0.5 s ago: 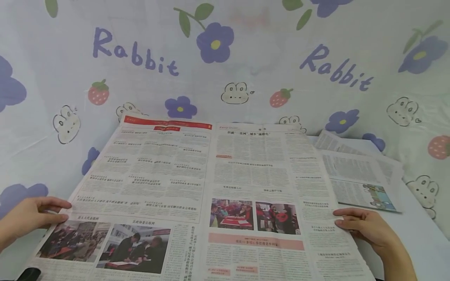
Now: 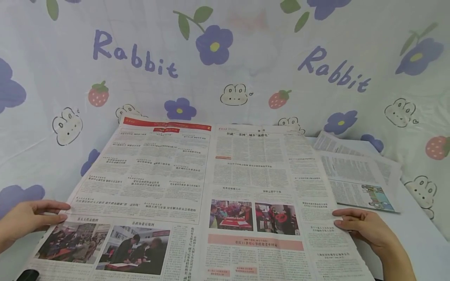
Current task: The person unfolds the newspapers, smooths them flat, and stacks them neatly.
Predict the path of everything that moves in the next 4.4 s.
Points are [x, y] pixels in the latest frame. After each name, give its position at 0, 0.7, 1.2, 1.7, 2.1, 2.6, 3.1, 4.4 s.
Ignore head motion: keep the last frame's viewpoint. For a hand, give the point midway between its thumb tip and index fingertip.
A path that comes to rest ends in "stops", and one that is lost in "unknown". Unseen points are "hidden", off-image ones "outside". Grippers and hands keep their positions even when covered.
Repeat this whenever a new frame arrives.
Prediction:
left hand: [89, 205] [127, 186] [196, 187] [199, 194] stops
right hand: [325, 211] [325, 211] [325, 210] [326, 209] [332, 204] [346, 199] [349, 191] [334, 180]

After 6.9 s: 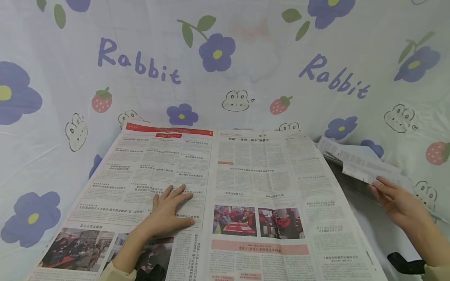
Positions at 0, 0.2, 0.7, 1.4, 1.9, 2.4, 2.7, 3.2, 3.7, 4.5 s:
small folded newspaper with cartoon: [369, 173] [368, 175] [358, 185] [311, 190] [272, 194] [259, 197] [247, 196] [224, 204] [228, 205] [233, 217]
right hand: [363, 177] [363, 176] [343, 187] [302, 193] [258, 195] [240, 196] [229, 202] [267, 198] [286, 194] [275, 199]

